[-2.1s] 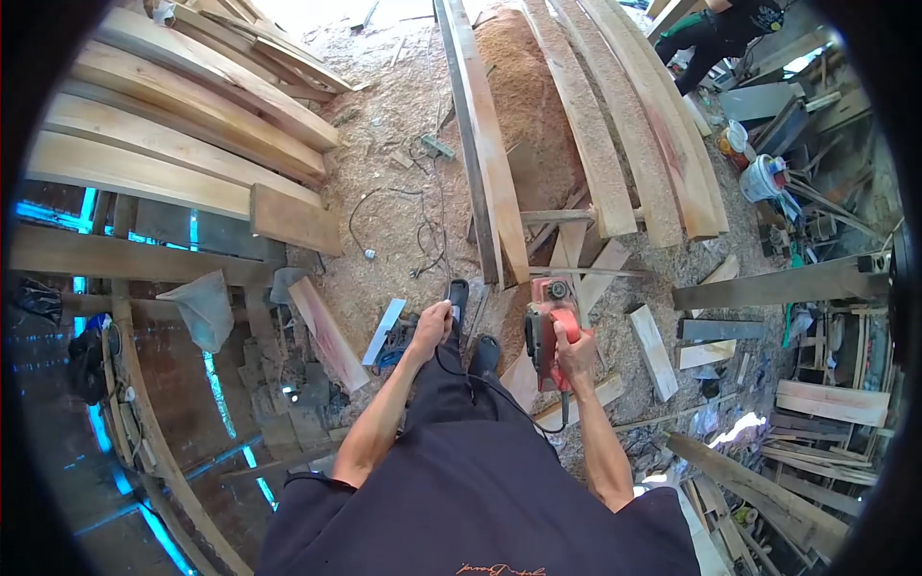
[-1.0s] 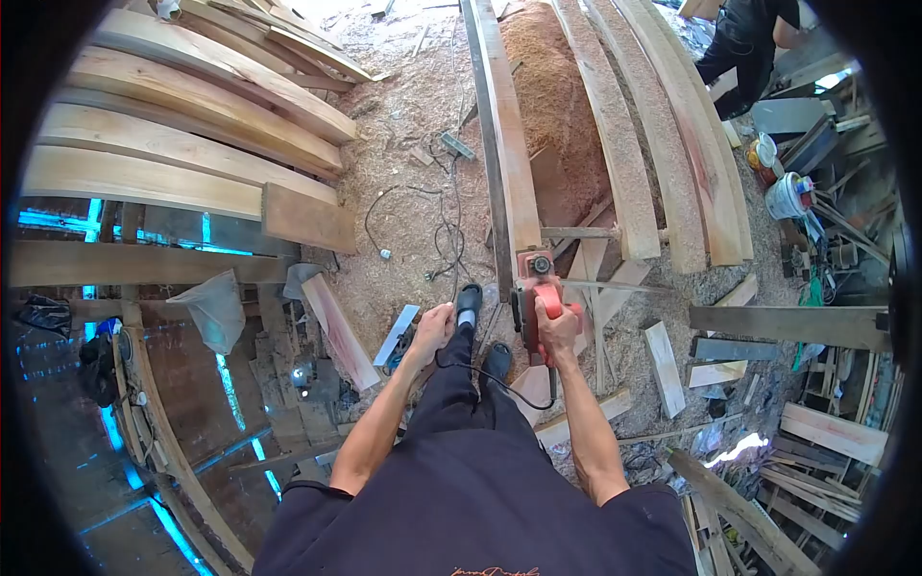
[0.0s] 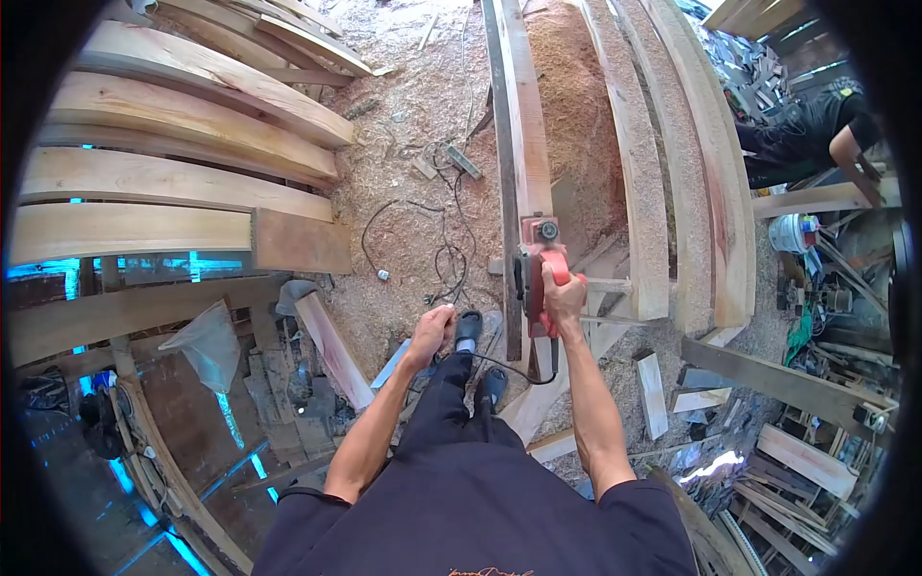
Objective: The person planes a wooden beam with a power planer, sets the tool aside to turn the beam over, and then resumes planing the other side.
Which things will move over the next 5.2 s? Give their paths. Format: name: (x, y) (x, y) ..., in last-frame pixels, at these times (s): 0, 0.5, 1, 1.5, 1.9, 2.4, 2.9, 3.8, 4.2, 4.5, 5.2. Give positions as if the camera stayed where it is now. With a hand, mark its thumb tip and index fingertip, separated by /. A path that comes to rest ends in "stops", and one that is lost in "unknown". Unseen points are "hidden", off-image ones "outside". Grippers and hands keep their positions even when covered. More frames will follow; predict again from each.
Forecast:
red electric power planer: (542, 274) (538, 227) (528, 154) (519, 92) (529, 134) (540, 328) (557, 414) (557, 408) (553, 363) (546, 318) (542, 233)
black power cord: (475, 356) (456, 299) (453, 219) (454, 136) (449, 184) (450, 356) (470, 445) (485, 458) (476, 410) (463, 369) (450, 274)
left hand: (450, 306)/(450, 323) (425, 242)/(426, 260) (423, 175)/(424, 190) (424, 115)/(424, 126) (418, 144)/(418, 158) (428, 291)/(425, 311) (467, 368)/(465, 385) (460, 391)/(462, 407) (453, 334)/(453, 352) (443, 291)/(442, 309) (434, 198)/(433, 215)
right hand: (547, 264)/(549, 275) (543, 210)/(546, 226) (532, 135)/(536, 153) (523, 76)/(527, 95) (537, 117)/(540, 140) (550, 315)/(550, 335) (562, 416)/(560, 427) (560, 409)/(560, 410) (556, 365)/(557, 366) (551, 313)/(552, 320) (550, 225)/(552, 239)

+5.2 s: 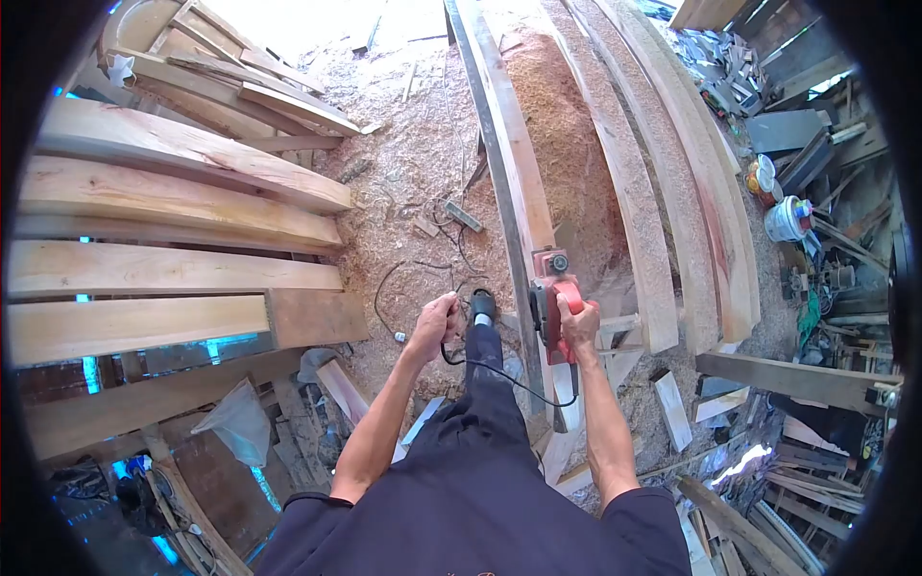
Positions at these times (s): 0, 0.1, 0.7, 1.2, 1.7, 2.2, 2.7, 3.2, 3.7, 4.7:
red electric power planer: (555, 304) (554, 292) (539, 193) (524, 147) (509, 103) (500, 80) (497, 65) (487, 31) (480, 11) outside
black power cord: (477, 363) (478, 348) (475, 225) (459, 167) (437, 114) (419, 79) (428, 71) (438, 49) (434, 14) outside
left hand: (453, 293)/(454, 310) (455, 276)/(455, 293) (455, 168)/(455, 182) (439, 122)/(441, 133) (415, 80)/(416, 88) (400, 61)/(400, 66) (415, 50)/(414, 54) (432, 36)/(429, 38) outside/(429, 2) outside
right hand: (561, 296)/(564, 307) (560, 284)/(563, 296) (540, 182)/(546, 194) (528, 137)/(531, 150) (512, 93)/(519, 108) (505, 71)/(510, 86) (501, 58)/(507, 71) (489, 28)/(495, 36) (481, 5)/(487, 15) outside

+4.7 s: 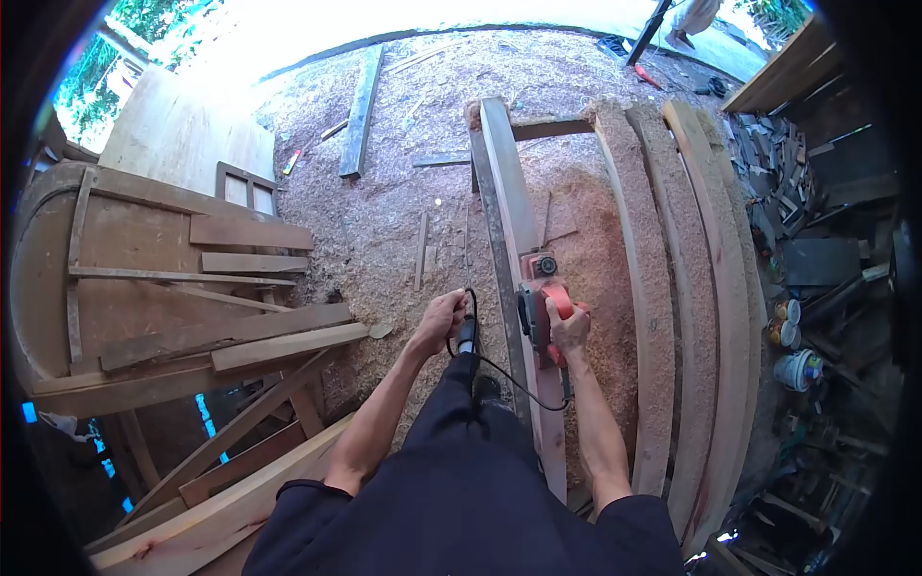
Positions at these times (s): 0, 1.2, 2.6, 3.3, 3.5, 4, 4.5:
red electric power planer: (545, 308) (504, 149) (520, 264) (539, 456) (520, 498) (460, 567) outside
black power cord: (475, 357) (438, 196) (401, 292) (449, 401) (456, 425) (446, 520) outside
left hand: (461, 290)/(461, 307) (425, 158)/(424, 169) (394, 229)/(388, 243) (489, 351)/(475, 361) (512, 401)/(496, 406) (493, 513)/(479, 513) outside
right hand: (550, 300)/(555, 307) (506, 138)/(515, 153) (533, 250)/(531, 268) (559, 465)/(540, 469) (532, 506)/(516, 505) outside/(450, 570) outside

